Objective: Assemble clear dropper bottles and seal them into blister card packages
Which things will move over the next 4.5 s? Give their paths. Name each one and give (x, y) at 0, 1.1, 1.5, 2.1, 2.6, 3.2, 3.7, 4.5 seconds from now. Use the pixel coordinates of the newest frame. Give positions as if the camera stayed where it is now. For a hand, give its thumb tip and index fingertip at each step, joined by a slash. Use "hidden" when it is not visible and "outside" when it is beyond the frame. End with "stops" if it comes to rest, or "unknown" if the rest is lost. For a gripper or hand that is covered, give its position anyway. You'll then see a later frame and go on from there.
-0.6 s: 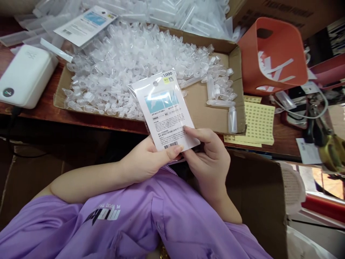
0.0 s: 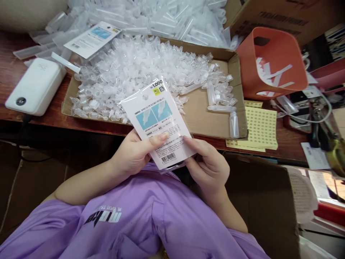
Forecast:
printed card in clear plastic sleeve: (157, 126) (160, 127) (162, 130) (162, 128) (166, 128) (166, 130) (166, 135) (171, 130)
white adhesive backing strip: hidden hidden hidden hidden hidden (167, 175) (168, 185) (169, 176)
left hand: (172, 132)/(174, 123) (174, 140)/(179, 130) (175, 145)/(179, 134) (180, 138)/(182, 130) (176, 143)/(170, 124) (165, 132)/(170, 126) (179, 154)/(173, 135) (164, 156)/(169, 149)
right hand: (182, 151)/(187, 138) (182, 149)/(184, 137) (185, 152)/(191, 141) (179, 150)/(185, 137) (183, 153)/(190, 139) (181, 166)/(186, 149) (179, 169)/(184, 149) (179, 163)/(187, 144)

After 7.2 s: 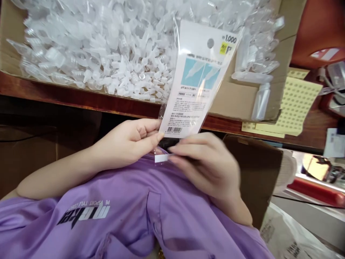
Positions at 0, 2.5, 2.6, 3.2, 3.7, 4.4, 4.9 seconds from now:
printed card in clear plastic sleeve: (195, 85) (183, 82) (180, 88) (188, 93) (193, 95) (191, 95) (194, 92)
white adhesive backing strip: (166, 158) hidden outside hidden hidden hidden hidden
left hand: (173, 135)/(187, 127) (174, 121)/(175, 118) (168, 123)/(171, 121) (175, 127)/(180, 124) (176, 131)/(185, 127) (168, 134)/(179, 132) (173, 130)/(176, 131)

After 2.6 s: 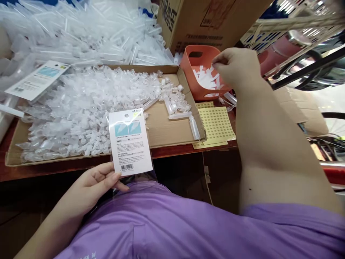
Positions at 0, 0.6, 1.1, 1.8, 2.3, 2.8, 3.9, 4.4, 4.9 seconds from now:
printed card in clear plastic sleeve: (130, 143) (139, 142) (139, 145) (138, 145) (139, 143) (140, 142) (141, 143) stops
left hand: (126, 168)/(131, 165) (134, 169)/(140, 164) (135, 171)/(142, 166) (132, 175)/(137, 172) (132, 172)/(138, 170) (131, 173)/(136, 172) (136, 170)/(138, 172) (137, 181)/(139, 181) (136, 181)/(138, 181)

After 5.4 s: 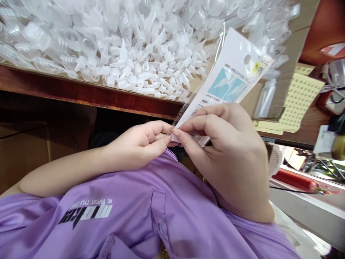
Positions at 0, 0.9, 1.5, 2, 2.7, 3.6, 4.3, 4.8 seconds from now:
printed card in clear plastic sleeve: (222, 89) (210, 93) (193, 90) (190, 90) (190, 93) (201, 97) hidden hidden
left hand: (175, 143)/(179, 144) (177, 131)/(170, 134) (186, 143)/(184, 126) (178, 129)/(173, 136) (199, 144)/(190, 125) (182, 158)/(201, 127) (149, 79)/(160, 57) unknown
right hand: (182, 128)/(183, 131) (194, 161)/(209, 144) (192, 144)/(197, 145) (205, 136)/(200, 141) (204, 134)/(204, 140) (205, 149)/(203, 156) unknown

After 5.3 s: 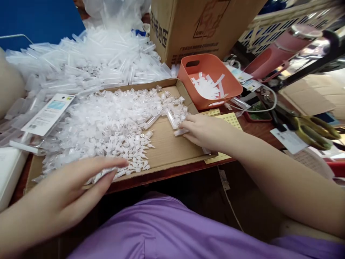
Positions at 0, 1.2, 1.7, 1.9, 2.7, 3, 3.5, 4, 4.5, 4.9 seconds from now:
small clear dropper bottle: (183, 131) (140, 174) (117, 200) (112, 212) (112, 214) (113, 213) (132, 213) (138, 215) (135, 204) (135, 205)
small clear dropper bottle: (172, 120) (169, 165) (122, 209) (116, 215) (112, 218) (113, 219) (133, 219) (142, 218) (139, 214) (140, 208)
small white dropper tip: hidden hidden hidden hidden hidden hidden (136, 201) (146, 205) (142, 186) (137, 184)
left hand: (116, 178)/(127, 166) (139, 189)/(163, 169) (119, 210)/(120, 189) (111, 213)/(113, 197) (115, 211)/(121, 209) (116, 212)/(123, 209) (140, 224)/(141, 227) (149, 223)/(148, 220) (144, 209)/(149, 207) (139, 201)/(146, 201)
right hand: (184, 131)/(183, 131) (170, 160)/(165, 142) (123, 211)/(118, 188) (119, 218)/(111, 197) (118, 166)/(117, 167) (115, 176)/(113, 175) (134, 203)/(139, 202) (144, 205)/(147, 208) (149, 171)/(145, 171) (149, 165)/(146, 167)

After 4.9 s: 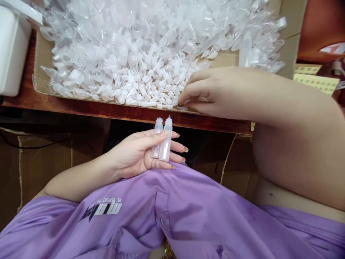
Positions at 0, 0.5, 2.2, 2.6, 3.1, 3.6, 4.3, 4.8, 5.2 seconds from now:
small clear dropper bottle: (157, 139) (164, 143) (162, 137) (161, 139) (173, 158) (171, 154) (151, 140) (149, 145) (148, 147)
small clear dropper bottle: (166, 141) (173, 147) (173, 138) (175, 139) (184, 165) (183, 159) (162, 138) (160, 150) (158, 152)
small white dropper tip: (169, 118) (179, 122) (173, 108) (171, 102) (189, 123) (188, 119) (159, 101) (160, 133) (161, 143)
small white dropper tip: hidden (179, 113) (160, 109) (156, 107) (173, 125) (172, 121) (147, 109) (148, 125) (150, 129)
left hand: (167, 135)/(177, 136) (177, 139)/(184, 142) (179, 128)/(185, 128) (191, 135)/(188, 126) (194, 163)/(203, 158) (189, 155)/(201, 150) (169, 136)/(175, 130) (186, 161)/(166, 154) (174, 168)/(163, 153)
right hand: (184, 105)/(178, 107) (182, 112)/(180, 109) (196, 148)/(203, 148) (190, 152)/(190, 155) (181, 178)/(173, 169) (183, 181)/(180, 168) (192, 161)/(185, 156) (179, 165)/(206, 154) (175, 162)/(187, 156)

